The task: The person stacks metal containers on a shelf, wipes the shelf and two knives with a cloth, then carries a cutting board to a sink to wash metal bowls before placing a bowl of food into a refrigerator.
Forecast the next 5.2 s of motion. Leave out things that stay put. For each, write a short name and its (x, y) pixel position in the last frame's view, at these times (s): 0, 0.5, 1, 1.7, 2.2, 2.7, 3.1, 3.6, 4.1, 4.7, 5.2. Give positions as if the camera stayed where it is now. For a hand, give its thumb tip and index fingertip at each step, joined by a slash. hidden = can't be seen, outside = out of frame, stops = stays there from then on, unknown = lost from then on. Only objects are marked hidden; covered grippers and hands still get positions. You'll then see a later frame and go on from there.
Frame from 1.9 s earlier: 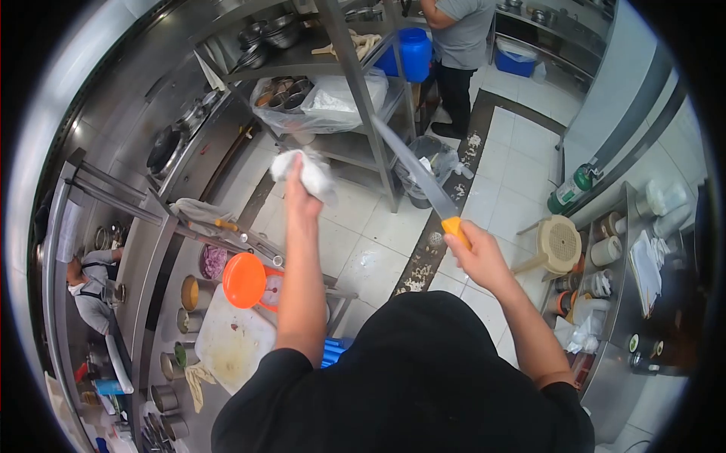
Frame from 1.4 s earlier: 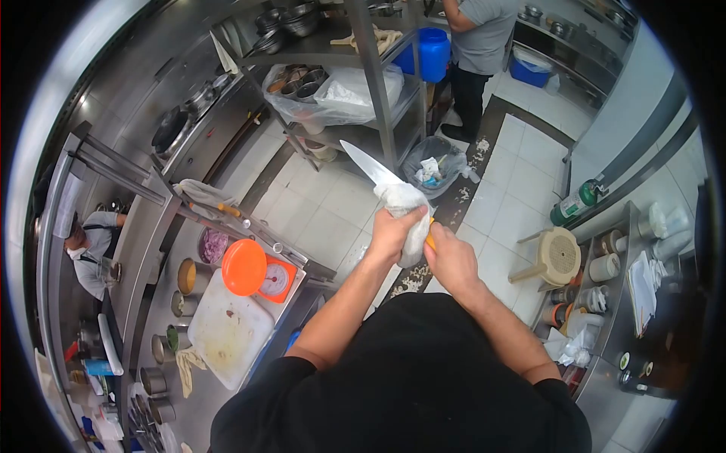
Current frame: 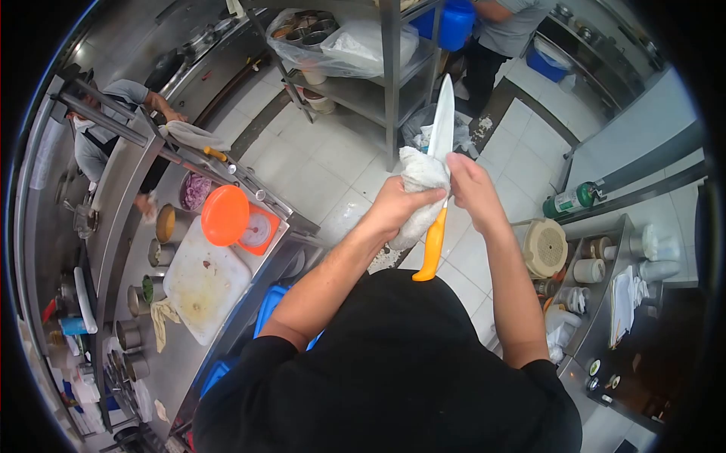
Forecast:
large yellow-handled knife: (440, 159) (466, 196) (486, 209) (328, 242) (275, 208) (266, 189) (274, 171) (288, 174) (251, 206) (271, 206) (271, 206)
crumpled white cloth: (421, 187) (437, 222) (440, 244) (360, 293) (297, 224) (224, 260) (232, 276) (239, 293) (235, 303) (237, 300) (249, 289)
left hand: (442, 192)/(441, 185) (454, 241)/(453, 229) (418, 254)/(429, 234) (371, 308)/(359, 281) (307, 237)/(295, 221) (233, 275)/(231, 257) (240, 287)/(237, 274) (244, 289)/(241, 292) (244, 304)/(241, 303) (246, 299)/(243, 301) (257, 285)/(255, 291)
right hand: (452, 156)/(442, 174) (479, 171)/(468, 183) (507, 196)/(498, 203) (316, 227)/(326, 233) (275, 220)/(286, 213) (274, 198)/(277, 192) (277, 168)/(281, 172) (290, 158)/(296, 168) (251, 200)/(254, 196) (256, 207)/(261, 201) (251, 193)/(254, 188)

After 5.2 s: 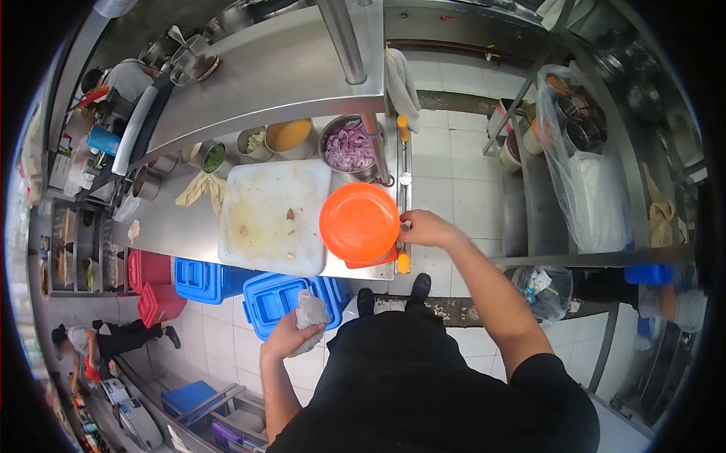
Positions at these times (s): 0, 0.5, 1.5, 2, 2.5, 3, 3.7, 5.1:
crumpled white cloth: (311, 314) (323, 328) (318, 355) (178, 284) (198, 224) (203, 224) hidden hidden
yellow-handled knife: (403, 129) (400, 124) (411, 159) (404, 163) stops
stained white cutting board: (273, 216) (273, 216) (273, 216) (273, 216) (275, 216) (276, 215) (248, 293) (544, 368)
left hand: (323, 327)/(313, 314) (337, 341)/(328, 330) (329, 367)/(317, 361) (190, 287)/(181, 282) (218, 234)/(209, 228) (217, 223)/(228, 226) (179, 309)/(177, 301) (543, 321)/(531, 313)
right hand: (400, 236)/(405, 225) (394, 128)/(400, 121) (403, 166)/(405, 156) (437, 235)/(432, 241) (303, 262)/(330, 248) (300, 239)/(325, 242) (274, 329)/(286, 322) (548, 397)/(549, 389)

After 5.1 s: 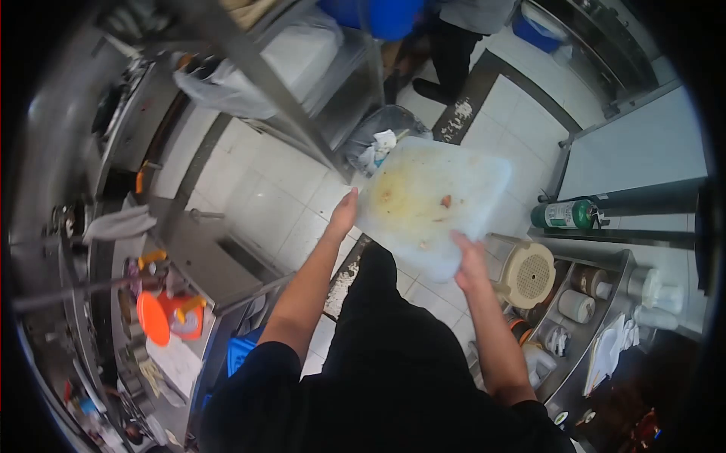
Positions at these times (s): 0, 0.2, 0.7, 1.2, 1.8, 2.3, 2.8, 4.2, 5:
stained white cutting board: (432, 206) (436, 172) (433, 169) (552, 160) (604, 121) (607, 85) (617, 64) outside outside
left hand: (356, 185)/(353, 190) (390, 166)/(382, 156) (396, 142)/(400, 144) (463, 135)/(461, 139) (550, 86)/(546, 89) (549, 71)/(540, 75) (558, 39)/(552, 42) outside outside
right hand: (453, 232)/(451, 221) (436, 173)/(438, 171) (455, 164)/(450, 171) (568, 159)/(561, 166) (619, 118)/(612, 125) (622, 92)/(618, 95) (628, 68)/(625, 70) outside outside

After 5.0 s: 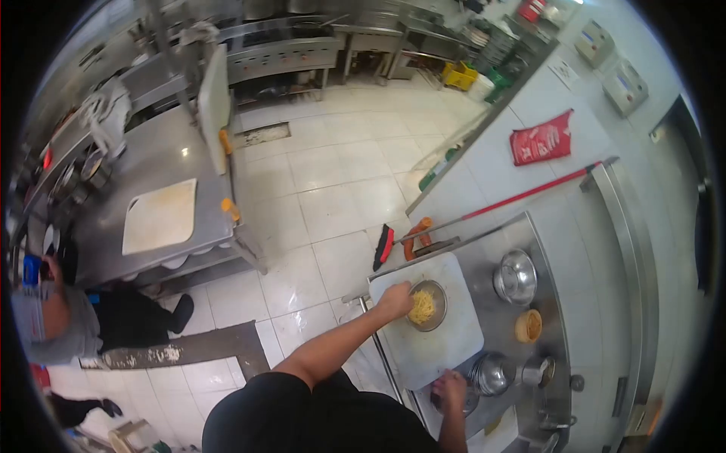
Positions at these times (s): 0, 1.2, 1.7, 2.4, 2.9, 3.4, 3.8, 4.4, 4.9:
large metal mixing bowl: (515, 277) (481, 325) stops
stack of medium metal bowls: (490, 374) (490, 374) (492, 378) (508, 438) (494, 328) (477, 326) stops
stack of small metal bowls: (459, 399) (459, 399) (459, 399) (459, 399) (459, 399) (459, 399) (476, 422) (507, 416) (491, 330)
left hand: (412, 297)/(406, 291) (448, 387)/(447, 381) (499, 393)/(521, 368) (510, 450)/(522, 416) (482, 360)/(488, 327) (467, 398)/(463, 375) (482, 435)/(487, 403) (498, 433)/(506, 404) (468, 351)/(474, 332)
right hand: (448, 370)/(443, 373) (492, 350)/(479, 354) (502, 414)/(498, 420) (532, 440)/(525, 436) (502, 356)/(513, 350) (507, 378)/(517, 373) (490, 434)/(472, 429) (528, 416)/(522, 422) (480, 352)/(485, 350)

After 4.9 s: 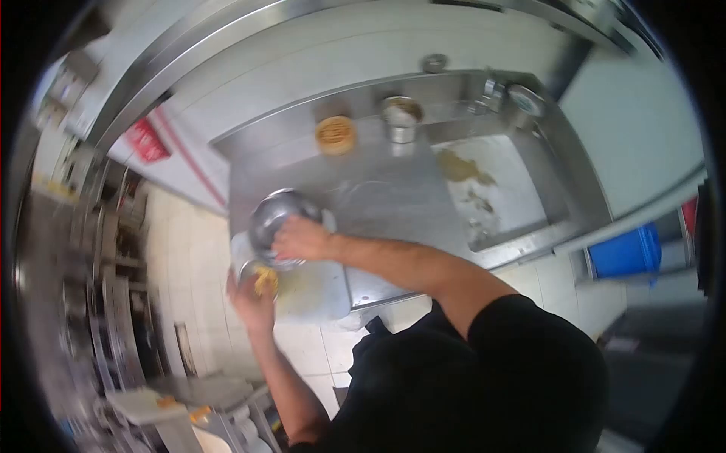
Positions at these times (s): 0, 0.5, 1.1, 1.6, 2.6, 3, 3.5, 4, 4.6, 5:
stack of small metal bowls: (279, 225) (259, 230) (250, 241) (248, 243) (253, 240) (253, 240) (257, 237) (258, 234) (257, 236) (263, 231)
left hand: (271, 278)/(253, 268) (266, 238)/(263, 241) (262, 247)/(261, 245) (258, 251)/(260, 251) (260, 250)/(262, 250) (260, 250)/(264, 249) (261, 250)/(264, 248) (264, 248)/(266, 247) (258, 251)/(262, 250) (265, 247)/(266, 245)
right hand: (281, 258)/(284, 248) (435, 192)/(435, 183) (466, 219)/(467, 208) (460, 209)/(468, 200) (476, 219)/(470, 213) (475, 210)/(470, 201) (478, 214)/(473, 203) (481, 211)/(478, 200) (477, 208)/(471, 196) (471, 199)/(467, 193)

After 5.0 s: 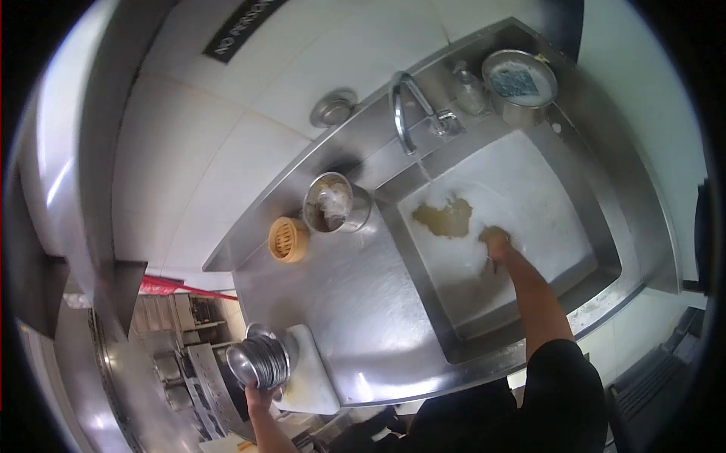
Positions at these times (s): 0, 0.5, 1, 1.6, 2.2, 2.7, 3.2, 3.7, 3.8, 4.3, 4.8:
left hand: (254, 375)/(260, 366) (255, 374)/(257, 366) (248, 402)/(246, 396) (389, 357)/(345, 341) (402, 346)/(347, 332) stops
right hand: (485, 245)/(479, 237) (400, 250)/(403, 241) (393, 252)/(400, 249) (564, 70)/(552, 71) (550, 160)/(553, 143) (528, 208)/(529, 196) (509, 298)/(515, 300) (407, 260)/(408, 262) (348, 230)/(349, 233) (423, 224)/(415, 211) (449, 163)/(462, 157)

